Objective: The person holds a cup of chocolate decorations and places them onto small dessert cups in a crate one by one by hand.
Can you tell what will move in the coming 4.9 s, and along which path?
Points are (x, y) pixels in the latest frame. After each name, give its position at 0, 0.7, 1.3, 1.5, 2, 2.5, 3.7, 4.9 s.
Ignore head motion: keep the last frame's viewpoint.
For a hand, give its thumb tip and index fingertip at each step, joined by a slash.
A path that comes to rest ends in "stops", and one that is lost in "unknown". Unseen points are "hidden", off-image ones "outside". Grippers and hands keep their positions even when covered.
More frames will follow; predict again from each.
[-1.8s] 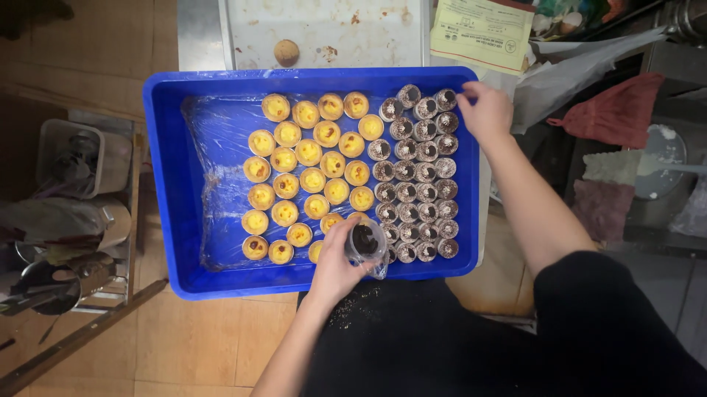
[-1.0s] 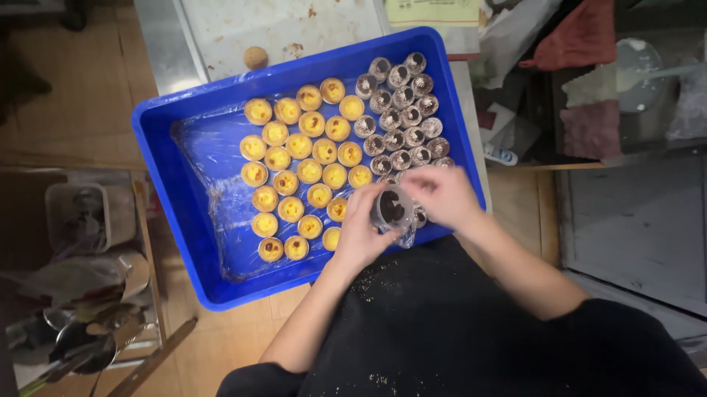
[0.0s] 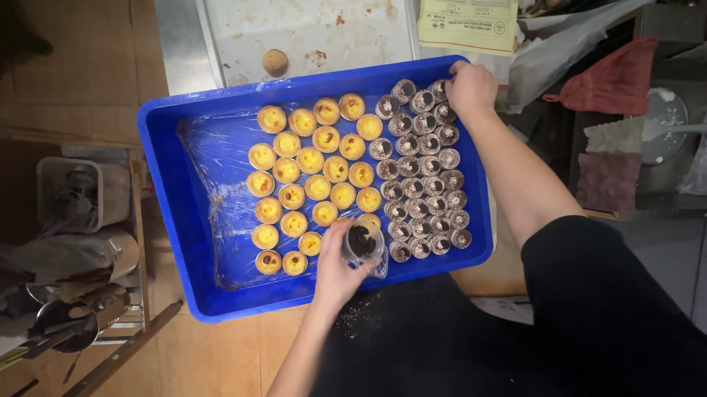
clear plastic cup of chocolate decorations: (362, 243) (357, 242) (375, 264) (372, 262) (365, 248) (368, 236) (363, 241) (386, 274)
dark chocolate disc: hidden hidden hidden (376, 247) (455, 113) (450, 111) stops
left hand: (376, 263)/(354, 223) (372, 264)/(346, 223) (378, 283)/(372, 240) (376, 285)/(369, 241) (373, 270)/(357, 226) (377, 259)/(359, 214) (372, 263)/(354, 219) (389, 297)/(388, 252)
right hand: (448, 83)/(451, 73) (457, 96)/(456, 95) (375, 262)/(379, 252) (379, 259)/(378, 253) (457, 119)/(461, 110) (455, 112)/(457, 102) (456, 127)/(458, 121) (391, 280)/(390, 269)

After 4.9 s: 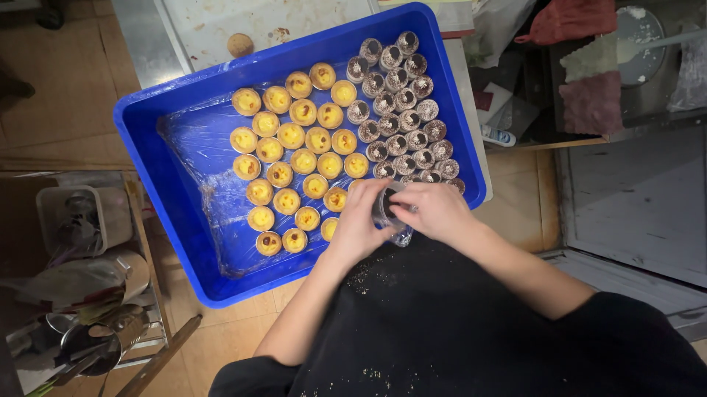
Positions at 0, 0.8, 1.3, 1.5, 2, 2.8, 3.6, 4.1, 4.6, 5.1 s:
clear plastic cup of chocolate decorations: (390, 205) (391, 203) (376, 184) (372, 174) (371, 173) (368, 176) (386, 185) (391, 195) (377, 189) (377, 189)
dark chocolate disc: hidden (391, 194) (442, 94) (441, 67) (431, 71) stops
dark chocolate disc: hidden hidden hidden hidden hidden hidden hidden (395, 188) (446, 124) (437, 93)
left hand: (398, 228)/(388, 181) (401, 222)/(389, 178) (387, 206)/(366, 162) (385, 198)/(363, 154) (385, 192)/(361, 152) (383, 195)/(356, 156) (394, 206)/(384, 159) (397, 215)/(391, 169) (388, 210)/(368, 168) (389, 210)/(367, 167)
right hand: (396, 213)/(394, 203) (391, 195)/(395, 188) (447, 94)/(448, 91) (446, 69)/(447, 59) (440, 70)/(440, 67) (438, 65)/(439, 63) (392, 197)/(386, 180) (399, 199)/(392, 185) (450, 133)/(449, 129) (443, 93)/(442, 84)

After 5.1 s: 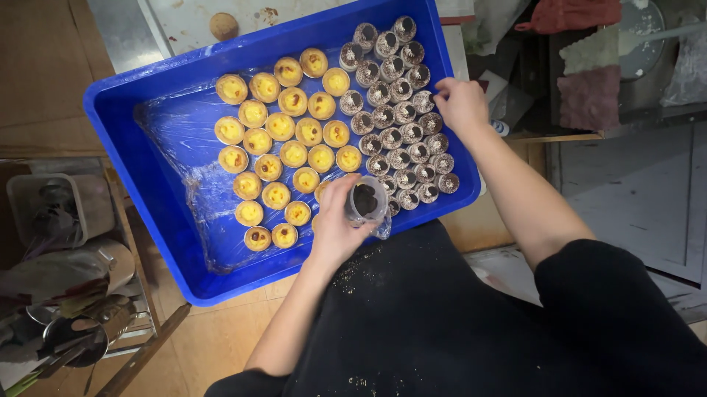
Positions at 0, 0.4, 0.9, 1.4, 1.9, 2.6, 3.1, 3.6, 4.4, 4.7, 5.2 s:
clear plastic cup of chocolate decorations: (367, 201) (365, 200) (362, 201) (381, 200) (379, 210) (378, 205) (382, 203) (380, 197) (384, 196) (370, 197) (364, 198)
dark chocolate disc: hidden hidden hidden hidden hidden hidden hidden (389, 192) (399, 184) (433, 138) (439, 119)
left hand: (379, 222)/(357, 179) (377, 220)/(355, 177) (374, 224)/(352, 179) (391, 224)/(377, 178) (388, 231)/(378, 186) (386, 227)/(370, 182) (394, 223)/(378, 180) (386, 218)/(374, 174) (389, 219)/(380, 173) (377, 219)/(363, 175) (374, 221)/(357, 175)
right hand: (438, 96)/(438, 86) (436, 98)/(435, 89) (433, 97)/(434, 90) (397, 210)/(395, 195) (383, 224)/(382, 213) (395, 202)/(392, 189) (390, 204)/(390, 194) (391, 200)/(394, 189) (407, 188)/(403, 178) (437, 139)/(437, 136) (448, 118)/(447, 111)

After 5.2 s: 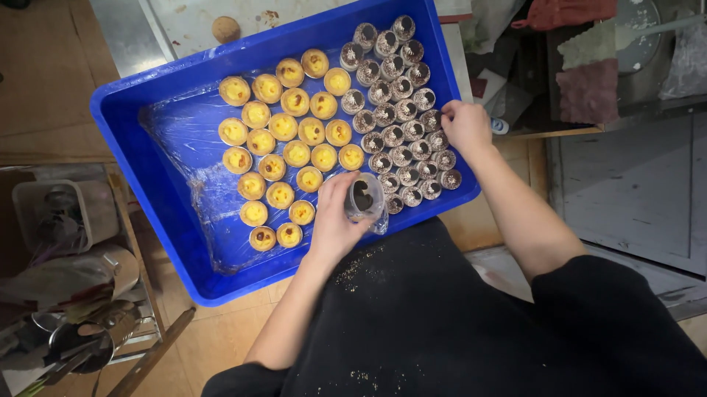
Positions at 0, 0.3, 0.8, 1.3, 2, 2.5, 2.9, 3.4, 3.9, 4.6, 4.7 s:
clear plastic cup of chocolate decorations: (363, 196) (362, 197) (362, 199) (384, 200) (379, 202) (380, 205) (376, 199) (366, 199) (363, 202) (389, 205) (388, 207)
dark chocolate disc: hidden hidden hidden hidden hidden (380, 199) (389, 195) (445, 140) (437, 140) stops
left hand: (375, 219)/(356, 174) (373, 219)/(356, 174) (373, 221)/(355, 177) (392, 222)/(381, 178) (384, 223)/(375, 179) (389, 221)/(377, 179) (382, 222)/(370, 178) (373, 223)/(358, 178) (373, 225)/(356, 180) (394, 229)/(387, 183) (394, 229)/(388, 184)
right hand: (445, 116)/(444, 110) (441, 117)/(440, 112) (439, 119)/(441, 113) (398, 209)/(395, 196) (389, 222)/(385, 215) (389, 202)/(381, 192) (401, 199)/(400, 193) (449, 143)/(450, 135) (442, 141)/(441, 137) (399, 218)/(397, 204) (396, 215)/(391, 203)

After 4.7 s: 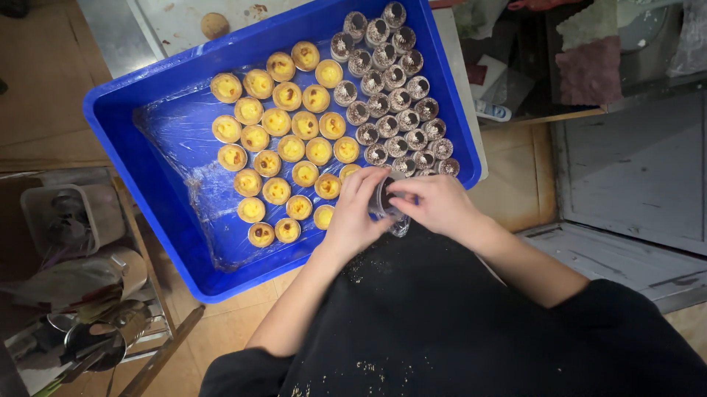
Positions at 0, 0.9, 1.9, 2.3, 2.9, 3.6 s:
dark chocolate disc: hidden (425, 148) (441, 143) stops
left hand: (394, 218)/(386, 171) (385, 214)/(373, 168) (382, 217)/(369, 171) (385, 216)/(371, 169) (385, 216)/(381, 171) (391, 217)/(381, 170)
right hand: (395, 204)/(390, 191) (426, 153)/(426, 145) (442, 150)/(441, 130) (430, 163)/(428, 156) (386, 211)/(388, 199) (390, 196)/(387, 189)

